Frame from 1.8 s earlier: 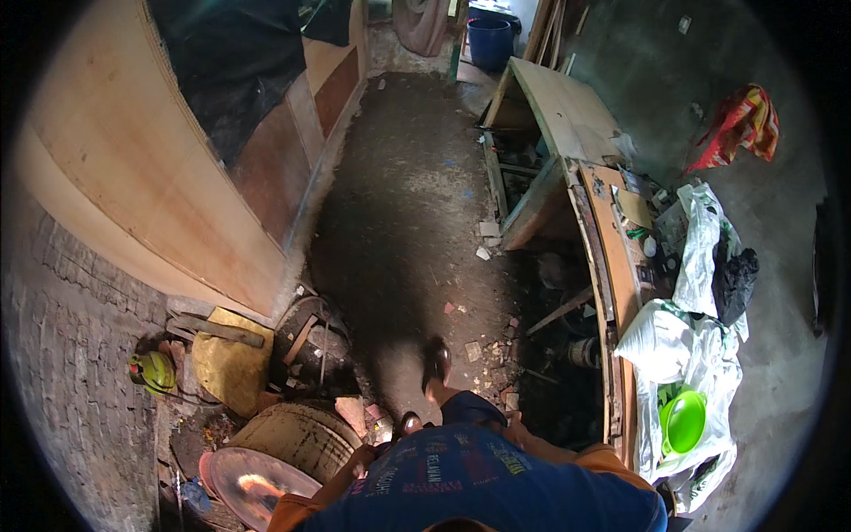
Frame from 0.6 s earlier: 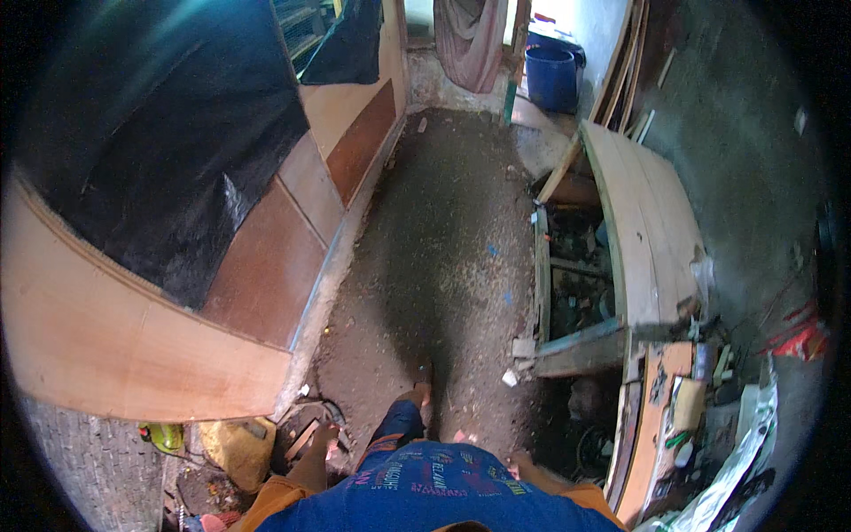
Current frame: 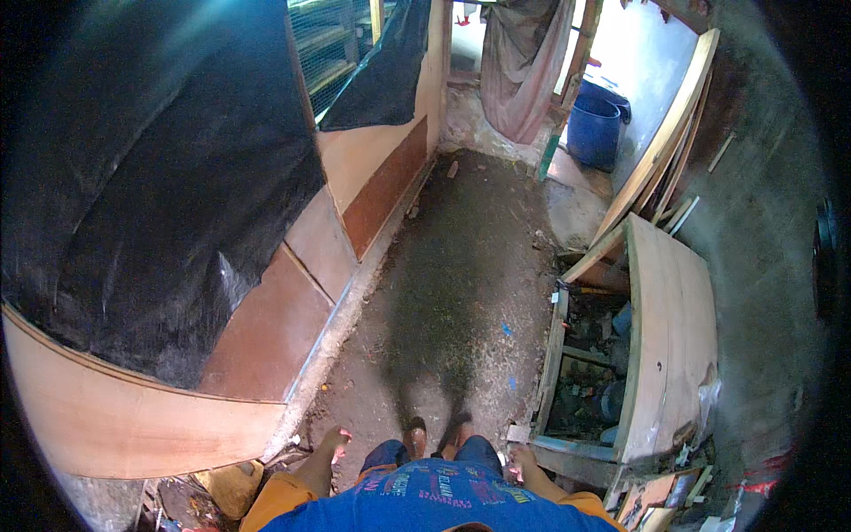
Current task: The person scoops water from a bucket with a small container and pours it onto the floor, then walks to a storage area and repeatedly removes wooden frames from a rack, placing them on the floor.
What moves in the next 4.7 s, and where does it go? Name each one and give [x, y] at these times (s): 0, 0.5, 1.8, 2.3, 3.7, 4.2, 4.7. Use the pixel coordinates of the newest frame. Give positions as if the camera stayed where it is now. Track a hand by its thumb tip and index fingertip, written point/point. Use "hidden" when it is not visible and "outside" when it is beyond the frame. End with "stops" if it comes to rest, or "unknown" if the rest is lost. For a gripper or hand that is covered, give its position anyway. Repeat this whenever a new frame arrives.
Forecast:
wooden door with mesh and black plastic sheet: [193, 219] [193, 219] [176, 184] [163, 199] [184, 318] [253, 492] outside
left hand: [351, 435]/[349, 436] [367, 387]/[361, 389] [304, 141]/[306, 155] [297, 155]/[302, 157] [405, 229]/[404, 232] [472, 372]/[469, 369] [497, 472]/[489, 473]
right hand: [510, 451]/[509, 449] [534, 379]/[528, 380] [510, 249]/[509, 248] [518, 221]/[516, 224] [482, 219]/[483, 219] [476, 236]/[479, 235] [481, 241]/[479, 243]

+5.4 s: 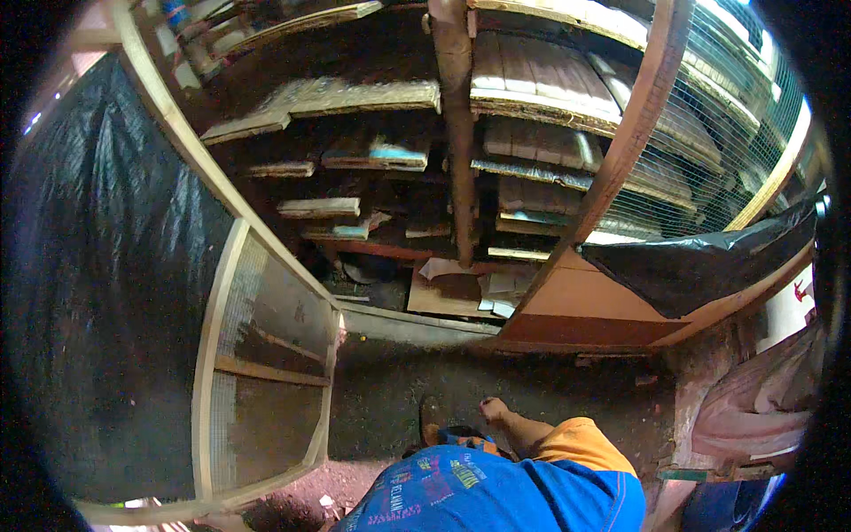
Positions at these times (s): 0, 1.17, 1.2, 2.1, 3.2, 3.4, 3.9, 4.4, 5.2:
speckled wooden board with blue ends: [376, 148] [376, 148] [376, 148] [383, 153] [385, 160] [385, 168] [393, 203] [400, 220] [452, 346]
left hand: [208, 493]/[209, 484] [272, 361]/[281, 364] [272, 358]/[281, 362] [266, 366]/[278, 373] [328, 204]/[336, 207] [337, 191]/[342, 197] [346, 207]/[356, 202] [353, 253]/[363, 237] [400, 411]/[406, 411]
right hand: [483, 416]/[482, 408] [465, 314]/[463, 317] [460, 305]/[458, 309] [408, 154]/[406, 162] [406, 170]/[405, 176] [407, 189]/[407, 192] [420, 274]/[416, 277] [439, 319]/[438, 323] [517, 479]/[524, 464]

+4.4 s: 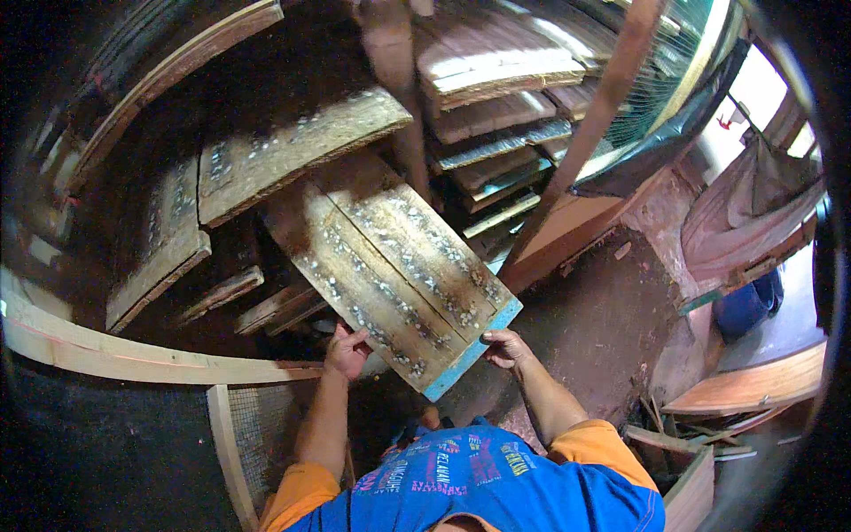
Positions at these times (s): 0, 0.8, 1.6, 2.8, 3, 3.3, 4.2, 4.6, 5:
speckled wooden board with blue ends: [386, 266] [527, 355] [628, 425] [674, 435] [673, 436] [685, 433] [682, 440] stops
left hand: [366, 333]/[359, 309] [514, 428]/[511, 423] [399, 435]/[400, 440] [456, 417]/[450, 414] [474, 408]/[466, 402] [486, 408]/[471, 400] [475, 419]/[464, 411] [467, 395]/[457, 389] [348, 359]/[345, 354]
right hand: [486, 332]/[484, 336] [630, 398]/[624, 384] [613, 436]/[627, 425] [657, 440]/[665, 441] [657, 439]/[664, 443] [664, 448]/[680, 446] [654, 456]/[669, 451] [610, 426]/[614, 422] [603, 395]/[604, 394]

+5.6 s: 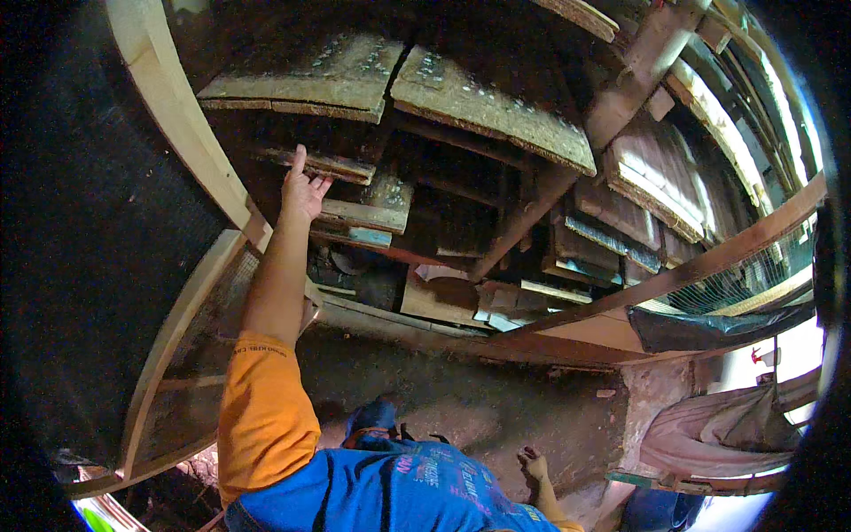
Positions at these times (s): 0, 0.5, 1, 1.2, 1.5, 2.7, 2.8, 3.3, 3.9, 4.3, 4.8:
speckled wooden board with dark stripes: [316, 157] [320, 160] [370, 188] [399, 220] [409, 236] [447, 287] [463, 312] [549, 422] outside outside outside
left hand: [300, 150]/[299, 163] [320, 157]/[320, 156] [377, 241]/[380, 235] [417, 306]/[419, 301] [430, 360]/[432, 348] [398, 345]/[407, 336] [411, 386]/[419, 384] [427, 408]/[422, 403] [382, 385]/[375, 380] [420, 395]/[416, 388] [451, 388]/[447, 381]
right hand: [520, 455]/[526, 447] [498, 471]/[500, 467] [484, 424]/[487, 417] [462, 362]/[452, 356] [459, 328]/[443, 326] [533, 395]/[536, 397] [550, 422]/[552, 419] [556, 487]/[573, 478] outside outside outside

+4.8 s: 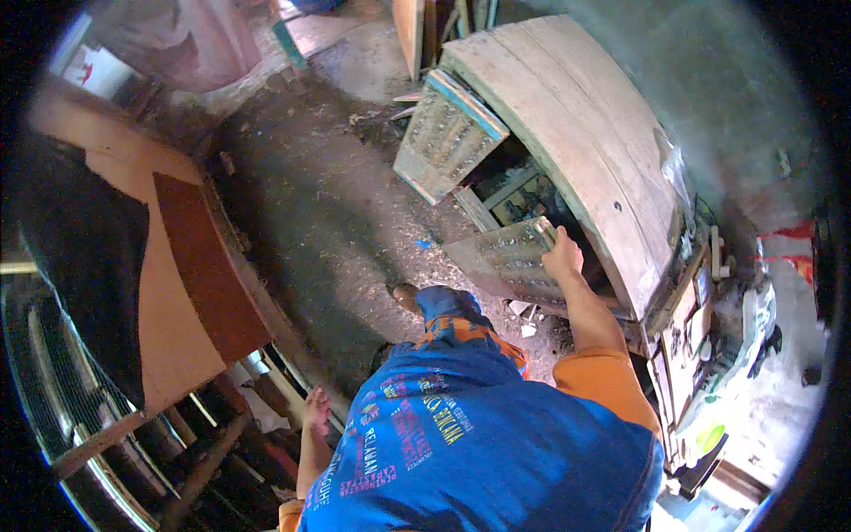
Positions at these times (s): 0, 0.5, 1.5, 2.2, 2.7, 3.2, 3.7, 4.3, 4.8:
speckled wooden board with dark stripes: [508, 261] [539, 281] [496, 369] stops
cracked speckled wooden board with pale end strip: outside outside outside outside outside outside [282, 506] [271, 494] [268, 499]
left hand: [318, 392]/[320, 387] [322, 399]/[323, 393] [349, 415]/[346, 411] [341, 507]/[347, 494] outside/[306, 521] [300, 517]/[306, 512] [317, 470]/[322, 458] [368, 471]/[365, 458] [308, 495]/[305, 492]
right hand: [551, 256]/[559, 233] [587, 277]/[597, 260] [504, 247]/[519, 220] [369, 237]/[362, 225] [375, 238]/[368, 222] [386, 254]/[382, 248] [330, 391]/[328, 372] [292, 435]/[300, 432] [298, 430]/[290, 421]

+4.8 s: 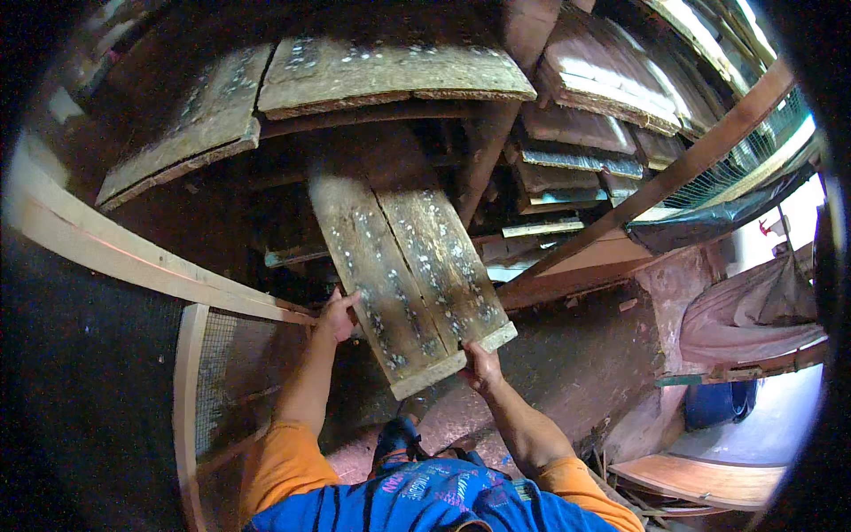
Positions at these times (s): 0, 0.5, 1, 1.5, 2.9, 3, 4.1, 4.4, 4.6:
cracked speckled wooden board with pale end strip: [403, 259] [392, 232] [429, 261] [449, 410] [427, 465] [430, 465] hidden hidden hidden
left hand: [359, 292]/[353, 279] [352, 313]/[359, 296] [354, 306]/[356, 311] [345, 272]/[346, 273] [349, 273]/[351, 274] [348, 271]/[350, 272] [271, 176]/[273, 178] [247, 129]/[255, 132] [226, 89]/[238, 89]
right hand: [465, 344]/[471, 333] [471, 352]/[480, 344] [454, 346]/[490, 346] [423, 430]/[441, 441] [424, 481]/[446, 499] [424, 479]/[447, 499] [433, 361]/[437, 366] [438, 316]/[450, 315] [433, 300]/[442, 298]

